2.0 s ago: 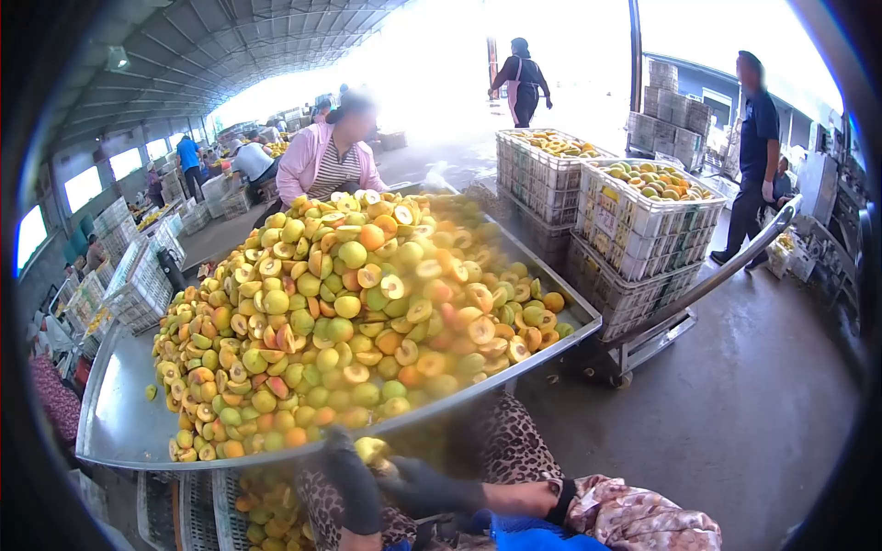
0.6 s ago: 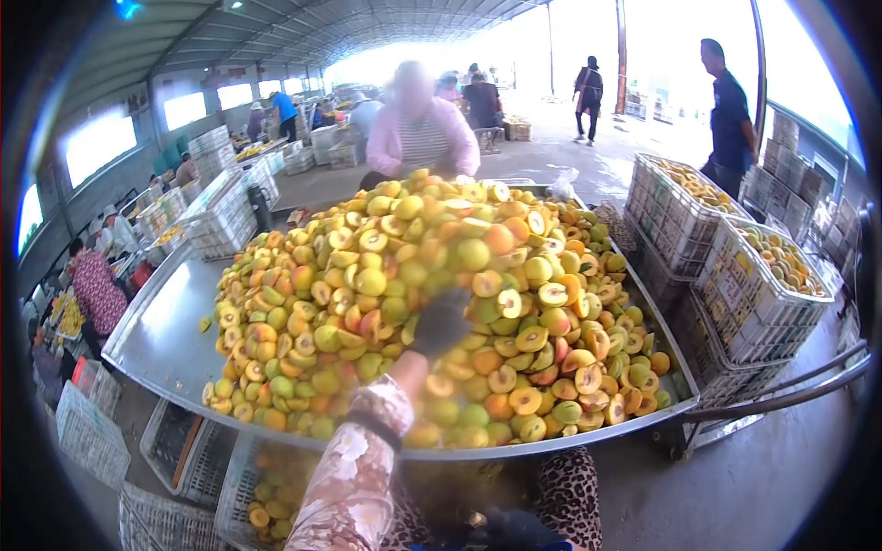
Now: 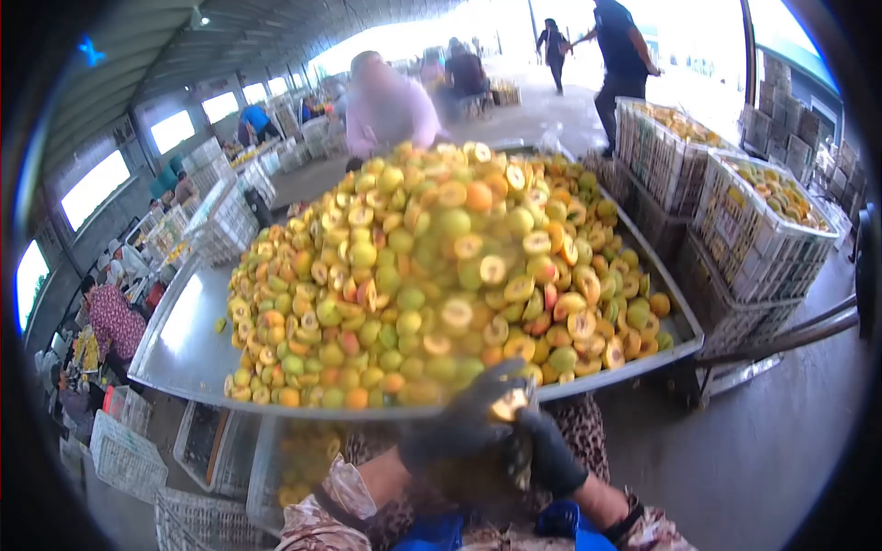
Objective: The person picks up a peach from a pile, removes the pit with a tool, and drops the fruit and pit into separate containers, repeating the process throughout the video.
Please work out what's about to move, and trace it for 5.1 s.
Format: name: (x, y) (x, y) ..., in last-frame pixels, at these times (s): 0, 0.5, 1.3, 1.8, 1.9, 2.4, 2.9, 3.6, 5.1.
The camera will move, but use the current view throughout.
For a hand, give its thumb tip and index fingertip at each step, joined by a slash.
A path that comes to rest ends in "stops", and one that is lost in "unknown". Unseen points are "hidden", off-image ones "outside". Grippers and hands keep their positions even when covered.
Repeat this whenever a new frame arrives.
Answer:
pitting tool with a short handle: (520, 405) (472, 442) (488, 438) (480, 443) (478, 448) (453, 470) (478, 459) (512, 389) (468, 456)
yellow peach half: (507, 405) (458, 422) (478, 417) (473, 424) (469, 429) (443, 453) hidden hidden hidden
yellow peach half with red blush: hidden hidden hidden hidden hidden hidden hidden (485, 380) (461, 441)
left hand: (514, 431)/(525, 380) (427, 413)/(458, 404) (444, 401)/(480, 402) (447, 406)/(476, 413) (442, 403)/(473, 418) (424, 414)/(454, 431) (346, 382)/(345, 371) (489, 379)/(492, 355) (444, 406)/(466, 423)
right hand: (520, 414)/(506, 421) (464, 459)/(467, 440) (472, 448)/(480, 417) (467, 473)/(463, 446) (462, 465)/(461, 444) (445, 481)/(438, 478) (466, 469)/(473, 455) (504, 392)/(494, 395) (464, 468)/(459, 474)

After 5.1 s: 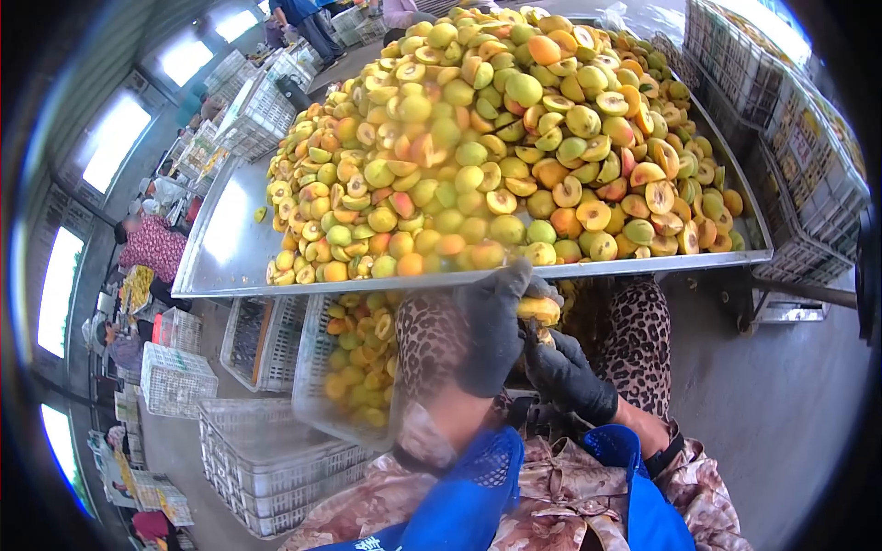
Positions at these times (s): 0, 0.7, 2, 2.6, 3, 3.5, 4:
pitting tool with a short handle: (540, 332) (510, 342) (519, 281) (534, 301) (558, 310) hidden hidden
yellow peach half with red blush: (537, 310) (518, 312) hidden hidden hidden hidden hidden
pale yellow peach half: hidden hidden (496, 238) (532, 277) (568, 277) (544, 317) (438, 291)
left hand: (521, 264)/(544, 289) (492, 277)/(520, 298) (478, 227)/(488, 213) (516, 257)/(530, 250) (564, 252)/(568, 255) (557, 274)/(551, 294) (422, 252)/(439, 261)
right hand: (535, 346)/(528, 353) (500, 361)/(480, 353) (509, 295)/(512, 280) (520, 319)/(523, 303) (537, 320)/(528, 319) (540, 346)/(532, 333) (478, 342)/(488, 350)

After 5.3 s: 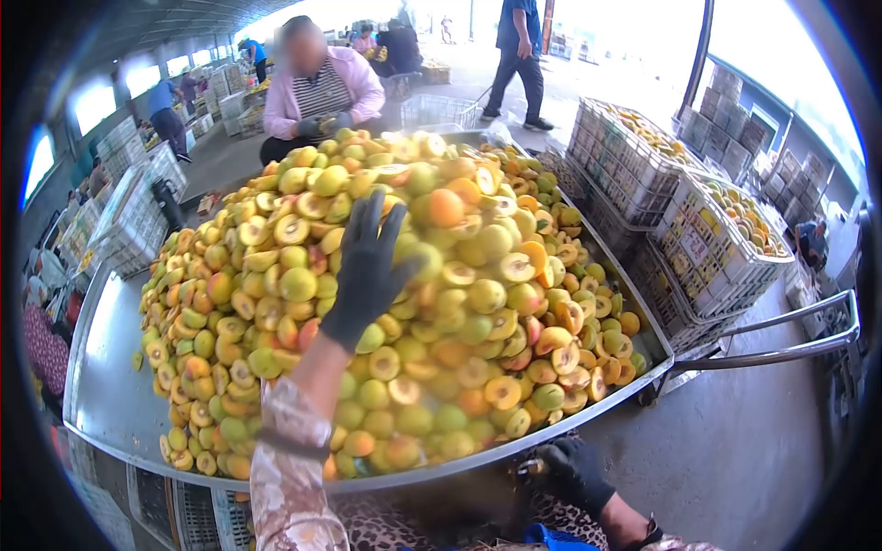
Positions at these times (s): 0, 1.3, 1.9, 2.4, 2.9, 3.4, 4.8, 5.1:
pitting tool with a short handle: (531, 467) (553, 396) (551, 392) (576, 392) (536, 414) (529, 468) (509, 506) (522, 487)
orange peach half: hidden (481, 281) (515, 301) (508, 329) (498, 437) (535, 463) hidden hidden
golden peach half: hidden hidden hidden (474, 358) (474, 358) (474, 358) (422, 325) (422, 384)
left hand: (424, 257)/(400, 204) (494, 318)/(495, 301) (512, 311)/(512, 288) (505, 335)/(502, 315) (469, 431)/(490, 412) (533, 457)/(527, 432) (430, 336)/(409, 309) (440, 388)/(430, 366)
right hand: (536, 470)/(539, 457) (564, 396)/(571, 374) (564, 398)/(570, 378) (565, 403)/(581, 385) (526, 434)/(528, 429) (523, 486)/(514, 477) (509, 526)/(509, 513) (521, 506)/(518, 490)

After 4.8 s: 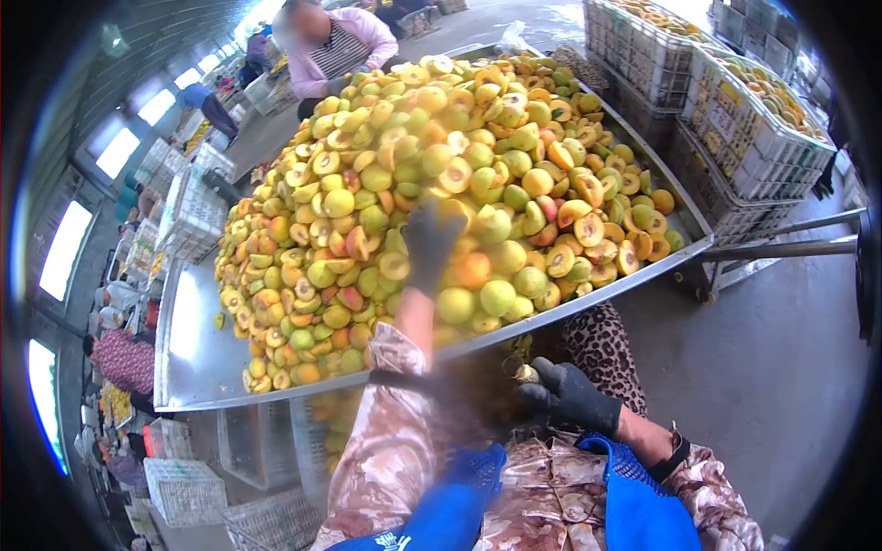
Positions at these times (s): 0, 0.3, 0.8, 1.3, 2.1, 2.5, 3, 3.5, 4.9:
pitting tool with a short handle: (525, 373) (523, 342) (484, 338) (495, 350) (499, 376) (516, 397) (511, 395) hidden (499, 367)
golden peach half: (449, 215) (441, 257) (466, 325) (479, 329) (481, 368) (500, 386) (500, 373) (497, 391) hidden
yellow-green peach half: (394, 264) (394, 264) (394, 264) (394, 264) (394, 264) (394, 264) (394, 264) (394, 264) (416, 302)
left hand: (451, 220)/(429, 199) (443, 250)/(437, 234) (422, 315)/(458, 299) (432, 321)/(469, 308) (463, 350)/(470, 334) (488, 360)/(500, 355) (509, 371)/(506, 344) (436, 357)/(494, 377) (420, 301)/(411, 283)
right hand: (521, 393)/(528, 383) (519, 361)/(522, 347) (476, 362)/(486, 352) (486, 367)/(488, 346) (500, 396)/(508, 380) (517, 413)/(516, 410) (507, 414)/(498, 392) (503, 406)/(480, 397) (496, 382)/(492, 360)

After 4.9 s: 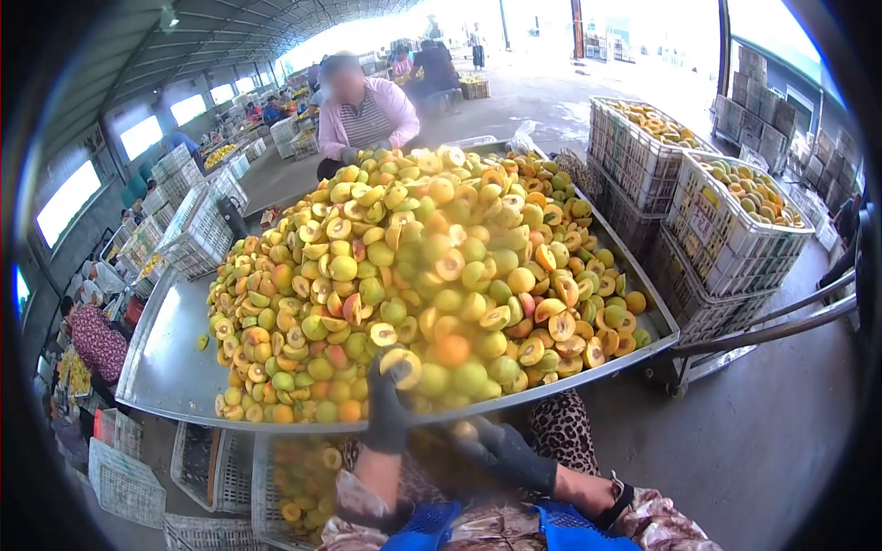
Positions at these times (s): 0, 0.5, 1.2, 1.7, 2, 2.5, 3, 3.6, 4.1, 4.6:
pitting tool with a short handle: (464, 431) (464, 414) hidden hidden hidden (472, 467) (486, 456) (463, 444) (442, 432) (436, 439)
yellow-green peach half: (400, 368) (441, 406) (451, 397) (455, 432) (438, 439) hidden hidden hidden hidden hidden
yellow peach half: (383, 333) (383, 333) (383, 333) (383, 333) (383, 333) (383, 333) (381, 340) (420, 455) (397, 442) (373, 447)
left hand: (404, 367)/(398, 350) (408, 384)/(443, 380) (418, 382)/(451, 384) (432, 398)/(455, 419) (406, 404)/(436, 426) (309, 430)/(306, 425) (395, 338)/(379, 329) (427, 417)/(444, 407) (385, 413)/(421, 402) (378, 414)/(407, 419)
right hand: (460, 442)/(459, 425) (456, 429)/(457, 395) (454, 428)/(452, 413) (455, 456)/(443, 447) (442, 467)/(426, 464) (469, 475)/(475, 466) (481, 473)/(492, 458) (445, 448)/(443, 429) (434, 451)/(434, 431) (424, 452)/(419, 427)

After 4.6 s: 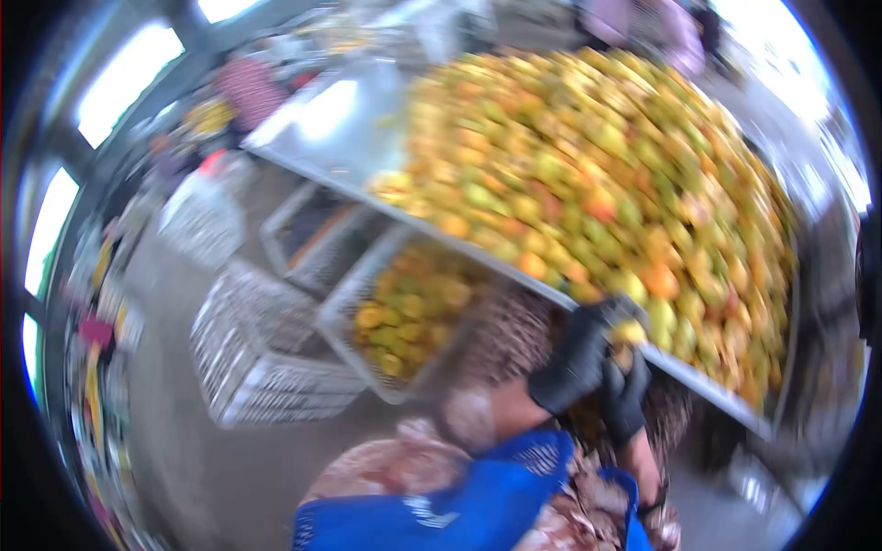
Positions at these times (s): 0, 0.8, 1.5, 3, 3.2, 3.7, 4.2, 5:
pitting tool with a short handle: (623, 357) (603, 386) (589, 405) (632, 347) (631, 349) (632, 356) (612, 375) (587, 397)
yellow peach half: (627, 332) (633, 350) hidden hidden hidden hidden hidden hidden
orange-yellow peach half: hidden hidden hidden (647, 327) (651, 324) (667, 340) (681, 377) hidden
left hand: (616, 297)/(634, 322) (637, 310)/(640, 337) (515, 269)/(510, 257) (637, 294)/(653, 304) (645, 307)/(650, 302) (659, 305)/(670, 320) (703, 339)/(695, 354) (483, 251)/(481, 248)
right hand: (605, 362)/(613, 333) (598, 376)/(589, 345) (581, 415)/(594, 410) (613, 367)/(617, 348) (614, 362)/(616, 347) (637, 360)/(610, 349) (635, 383)/(629, 363) (586, 414)/(600, 403)

